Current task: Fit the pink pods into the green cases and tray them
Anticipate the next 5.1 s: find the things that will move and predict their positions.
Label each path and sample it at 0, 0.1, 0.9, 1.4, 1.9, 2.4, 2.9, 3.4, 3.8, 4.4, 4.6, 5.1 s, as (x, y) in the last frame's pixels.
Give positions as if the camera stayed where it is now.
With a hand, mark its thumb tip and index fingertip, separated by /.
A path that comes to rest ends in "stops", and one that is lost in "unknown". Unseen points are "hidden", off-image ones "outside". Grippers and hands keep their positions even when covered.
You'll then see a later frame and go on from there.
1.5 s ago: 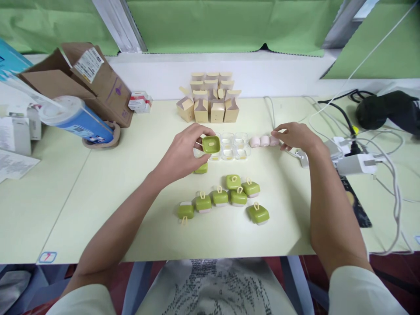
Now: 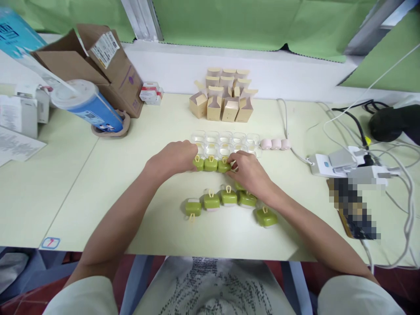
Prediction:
green case with yellow loop: hidden hidden (240, 180) (249, 150) (231, 135) (230, 140) (235, 144) (232, 142) (230, 141) (245, 156) (249, 157) (238, 166)
pink pod: hidden hidden hidden (250, 162) (239, 136) (243, 138) (246, 141) (275, 150) (267, 153) stops
left hand: (191, 167)/(186, 166) (192, 167)/(186, 167) (197, 159)/(189, 167) (243, 166)/(256, 136) (235, 148)/(239, 127) (225, 151)/(230, 128) (238, 156)/(240, 139) (233, 152)/(233, 136) (230, 152)/(232, 137) (228, 156)/(254, 144) (221, 153)/(239, 141) (219, 167)/(218, 165)
right hand: (230, 172)/(227, 167) (231, 172)/(227, 166) (236, 184)/(239, 176) (249, 130)/(241, 147) (237, 143)/(232, 127) (241, 149)/(223, 143) (238, 146)/(235, 138) (275, 155)/(277, 151) (267, 154)/(270, 151) (247, 155)/(244, 153) (246, 165)/(248, 148) (242, 171)/(239, 165)

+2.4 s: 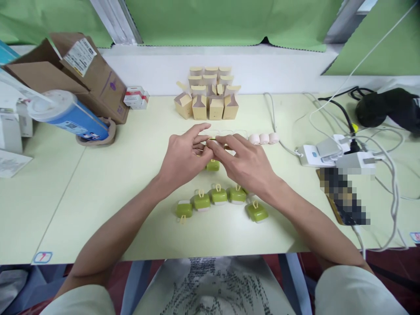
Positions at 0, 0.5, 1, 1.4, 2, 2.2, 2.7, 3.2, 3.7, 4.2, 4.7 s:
green case with yellow loop: (211, 140) (214, 144) (214, 141) (213, 141) (227, 154) (234, 155) (227, 164) stops
green case with yellow loop: (250, 187) (250, 187) (250, 187) (250, 187) (250, 187) (250, 187) (250, 187) (250, 187) (247, 185) (235, 147) (213, 141)
pink pod: (222, 137) (225, 139) (262, 145) (255, 148) stops
pink pod: hidden hidden hidden hidden hidden hidden hidden hidden hidden (240, 156) (225, 140)
left hand: (209, 151)/(213, 127) (220, 155)/(223, 138) (216, 152)/(216, 136) (214, 152)/(215, 136) (213, 156)/(236, 142) (206, 153)/(222, 140) (209, 167)/(207, 165) (208, 165)/(208, 165) (210, 168)/(208, 165) (229, 163)/(239, 142) (222, 146)/(226, 131)
right hand: (225, 148)/(207, 143) (221, 144)/(217, 137) (263, 150)/(265, 146) (256, 150)/(259, 146) (226, 154)/(228, 151) (232, 163)/(234, 146) (232, 168)/(229, 163) (232, 163)/(226, 157) (255, 191)/(245, 185) (238, 152)/(232, 143) (220, 149)/(215, 134)

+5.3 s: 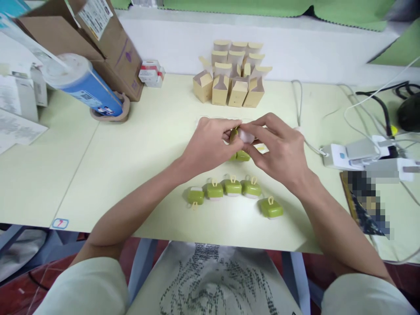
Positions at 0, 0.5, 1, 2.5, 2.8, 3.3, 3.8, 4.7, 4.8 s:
green case with yellow loop: (234, 136) (243, 125) (243, 127) (263, 157) stops
green case with yellow loop: (196, 196) (196, 196) (196, 196) (196, 196) (196, 196) (196, 196) (196, 196) (244, 189) (242, 192)
pink pod: (246, 135) (253, 128) (292, 140) (287, 143) stops
left hand: (236, 135)/(240, 141) (242, 141)/(253, 123) (240, 140)/(244, 120) (192, 152)/(191, 147) (196, 155)/(197, 152) (197, 156)/(198, 150) (197, 201)/(201, 189) (249, 210)/(252, 175) (249, 211)/(253, 175)
right hand: (240, 140)/(235, 130) (244, 135)/(245, 124) (292, 139)/(297, 139) (266, 164)/(260, 156) (265, 162)/(260, 156) (264, 161)/(259, 156) (276, 222)/(264, 223) (246, 199)/(251, 178) (246, 201)/(248, 179)

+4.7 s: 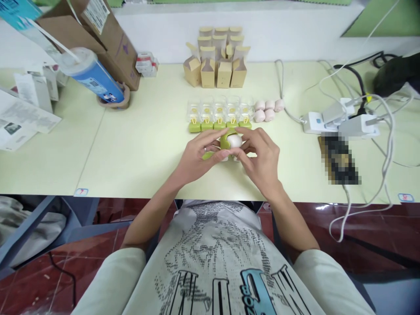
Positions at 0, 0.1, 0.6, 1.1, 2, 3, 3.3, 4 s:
green case with yellow loop: (226, 140) (225, 143) (222, 146) (217, 146) (184, 143) (195, 138) (196, 136) (196, 133)
pink pod: (234, 141) (234, 144) (229, 149) (223, 149) (281, 115) stops
left hand: (230, 153)/(232, 129) (229, 155)/(233, 130) (221, 151)/(231, 136) (214, 150)/(224, 141) (188, 149)/(186, 134) (197, 142)/(191, 134) (197, 141)/(192, 133) (195, 141)/(188, 131)
right hand: (228, 148)/(231, 132) (229, 150)/(229, 132) (230, 150)/(223, 138) (224, 153)/(219, 143) (277, 116)/(286, 110) (279, 115)/(283, 114) (279, 116)/(283, 112) (286, 114)/(286, 111)

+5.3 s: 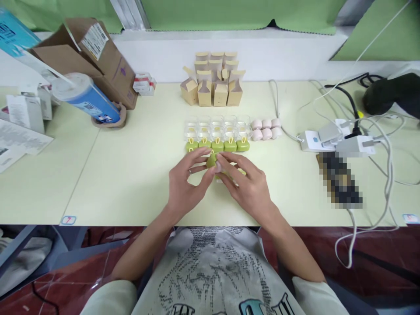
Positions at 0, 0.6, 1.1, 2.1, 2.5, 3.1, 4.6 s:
green case with yellow loop: (211, 161) (213, 170) (218, 162) (212, 153) (208, 161) (210, 155) (204, 156)
pink pod: (219, 165) (218, 174) (259, 150) (254, 146) stops
left hand: (214, 168)/(212, 155) (214, 173)/(220, 160) (215, 170)/(217, 152) (205, 161)/(209, 144) (207, 165)/(212, 143) (195, 162)/(190, 142) (186, 163)/(187, 149)
right hand: (221, 170)/(210, 154) (218, 174)/(209, 160) (251, 154)/(256, 137) (259, 139)/(261, 139) (202, 164)/(207, 154) (211, 158)/(207, 154) (218, 178)/(216, 167)

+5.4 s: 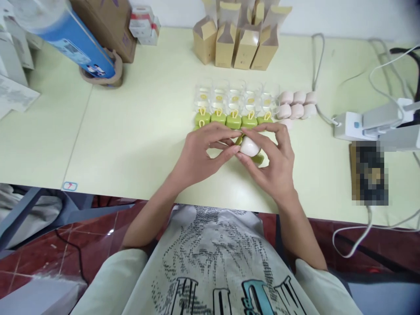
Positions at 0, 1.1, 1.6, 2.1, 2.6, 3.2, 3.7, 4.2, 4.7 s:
green case with yellow loop: (240, 141) (237, 142) (229, 134) (225, 128) (235, 142) (239, 134) (231, 134) (232, 131) (236, 131)
green case with yellow loop: (254, 158) (254, 158) (254, 158) (254, 158) (254, 158) hidden hidden hidden (257, 146)
pink pod: (250, 146) (247, 145) (320, 127) (298, 125) stops
pink pod: hidden hidden (252, 165) (252, 165) (252, 165) hidden hidden hidden (259, 153)
left hand: (239, 147)/(245, 136) (241, 157)/(247, 130) (231, 147)/(233, 125) (222, 141)/(227, 116) (225, 146)/(242, 134) (203, 141)/(199, 110) (208, 139)/(201, 110) (208, 140)/(200, 112) (232, 154)/(246, 144)
right hand: (239, 152)/(241, 131) (238, 152)/(239, 131) (305, 125)/(316, 116) (294, 116)/(304, 123) (291, 122)/(283, 125) (241, 142)/(237, 126) (239, 140)/(231, 130) (243, 138)/(240, 124) (249, 156)/(247, 142)

